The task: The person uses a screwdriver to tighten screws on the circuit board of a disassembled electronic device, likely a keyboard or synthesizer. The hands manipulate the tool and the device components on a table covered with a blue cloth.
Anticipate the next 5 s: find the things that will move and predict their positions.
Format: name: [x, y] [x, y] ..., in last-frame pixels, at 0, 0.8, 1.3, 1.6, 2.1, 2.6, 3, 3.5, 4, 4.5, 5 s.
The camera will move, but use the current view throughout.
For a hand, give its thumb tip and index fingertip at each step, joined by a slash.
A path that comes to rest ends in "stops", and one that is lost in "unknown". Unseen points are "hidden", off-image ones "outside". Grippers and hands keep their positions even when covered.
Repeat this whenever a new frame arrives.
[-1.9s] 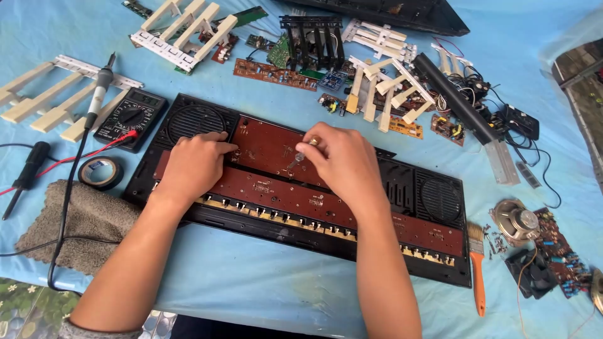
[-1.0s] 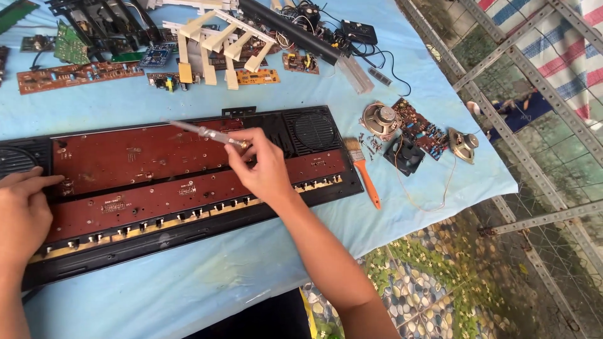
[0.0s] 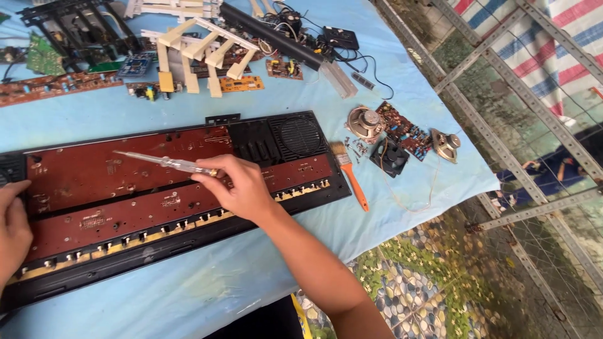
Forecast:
clear-handled screwdriver: [168, 163] [182, 150] [195, 144] [201, 149] [186, 146] [185, 149] [213, 139] [252, 141] stops
left hand: [17, 199]/[26, 181] [30, 200]/[27, 187] [40, 195]/[31, 181] [49, 196]/[38, 179] [41, 196]/[41, 177] [41, 194]/[48, 176] [50, 192]/[56, 178] [106, 213]/[104, 187] [122, 217]/[117, 192] [122, 213]/[122, 194] [123, 216]/[121, 196]
right hand: [198, 180]/[202, 164] [215, 167]/[221, 158] [216, 161]/[228, 158] [223, 162]/[233, 154] [216, 167]/[219, 156] [215, 170]/[220, 158] [235, 154]/[245, 145] [262, 132]/[267, 128] stops

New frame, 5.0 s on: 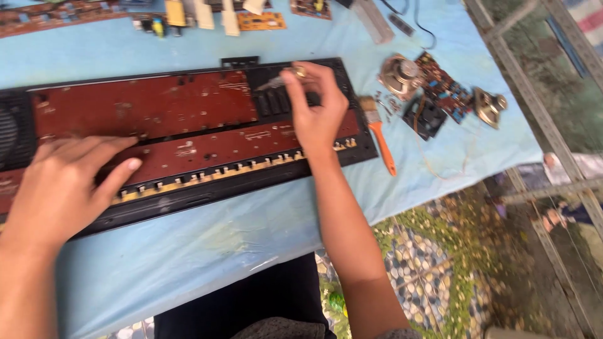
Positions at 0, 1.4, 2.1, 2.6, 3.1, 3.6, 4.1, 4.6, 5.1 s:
clear-handled screwdriver: [278, 82] [277, 83] [269, 86] [271, 92] [274, 88] [282, 83] [291, 81] [291, 88] [298, 80]
right hand: [286, 74]/[294, 67] [281, 70]/[283, 71] [271, 74]/[272, 76] [274, 75]/[275, 80] [280, 72]/[279, 74] [288, 70]/[287, 75] [296, 65]/[295, 73] [292, 67]/[302, 86] [303, 64]/[308, 75]

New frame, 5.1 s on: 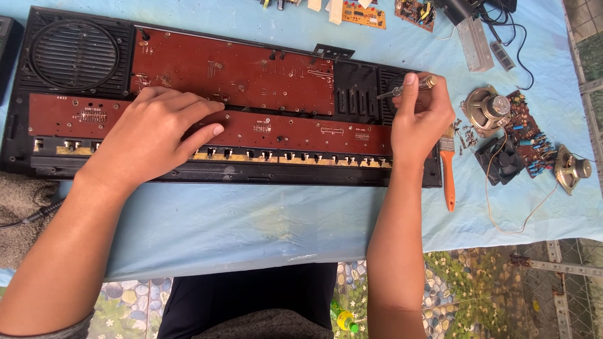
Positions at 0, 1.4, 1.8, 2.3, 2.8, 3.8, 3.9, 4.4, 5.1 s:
clear-handled screwdriver: [399, 90] [408, 86] [398, 85] [397, 84] [398, 82] [391, 80] [394, 80] [399, 91] [408, 111]
left hand: [218, 130]/[219, 108] [217, 130]/[219, 108] [217, 130]/[219, 108] [218, 130]/[220, 108] [218, 130]/[220, 107] [218, 124]/[220, 96] [194, 110]/[194, 69] outside/[138, 274] [276, 100]/[252, 30]
right hand: [414, 75]/[411, 88] [422, 75]/[416, 84] [413, 77]/[407, 77] [405, 80]/[410, 64] [406, 80]/[407, 77] [389, 75]/[389, 73] [386, 74]/[390, 78] [399, 78]/[397, 74] [428, 89]/[443, 93]

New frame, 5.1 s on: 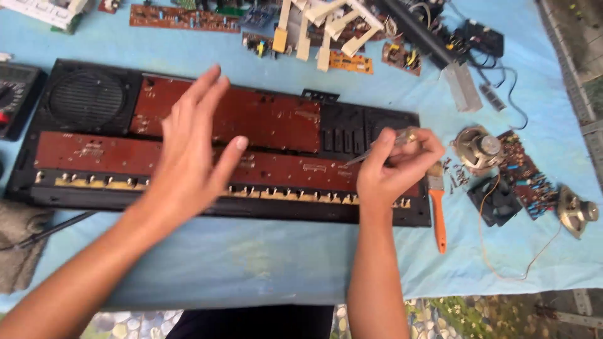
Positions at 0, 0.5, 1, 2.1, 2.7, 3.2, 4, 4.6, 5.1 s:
clear-handled screwdriver: [377, 151] [368, 141] [376, 147] [370, 158] [375, 160] [362, 142] [369, 152] [364, 161] [360, 152]
left hand: [242, 141]/[220, 82] [251, 187]/[240, 135] [257, 193]/[249, 142] [257, 223]/[258, 149] [258, 224]/[258, 146] [259, 221]/[259, 147] [259, 223]/[258, 149] [259, 222]/[260, 152] [257, 223]/[257, 158]
right hand: [393, 131]/[409, 135] [379, 127]/[395, 129] [389, 127]/[394, 126] [396, 148]/[374, 165] [406, 151]/[379, 166] [381, 127]/[367, 146] [389, 140]/[372, 161] [381, 145]/[363, 174] [402, 146]/[379, 145]

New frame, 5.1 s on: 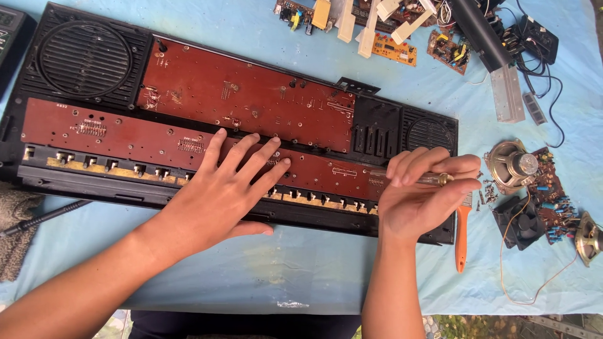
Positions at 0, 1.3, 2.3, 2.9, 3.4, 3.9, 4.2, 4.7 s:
clear-handled screwdriver: [415, 178] [396, 174] [403, 170] [402, 171] [404, 173] [416, 176] [408, 172] [424, 169]
right hand: [474, 185]/[438, 172] [441, 178]/[424, 167] [453, 177]/[426, 161] [449, 176]/[426, 162] [456, 179]/[425, 168] [451, 176]/[441, 170] [441, 163]/[436, 166] [445, 159]/[451, 165]

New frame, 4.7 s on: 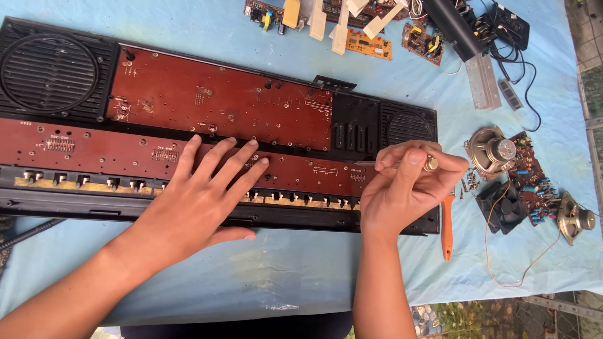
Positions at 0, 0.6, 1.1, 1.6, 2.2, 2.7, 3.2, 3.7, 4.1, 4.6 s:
clear-handled screwdriver: [399, 164] [391, 164] [375, 162] [379, 161] [372, 163] [382, 158] [385, 161] [376, 166] [372, 158] [373, 156]
right hand: [419, 152]/[426, 158] [416, 148]/[421, 158] [392, 157]/[394, 151] [401, 152]/[397, 141] [388, 153]/[394, 152] [423, 163]/[398, 129] [423, 163]/[410, 144] [394, 148]/[415, 163] [394, 154]/[398, 146] [401, 157]/[389, 137]

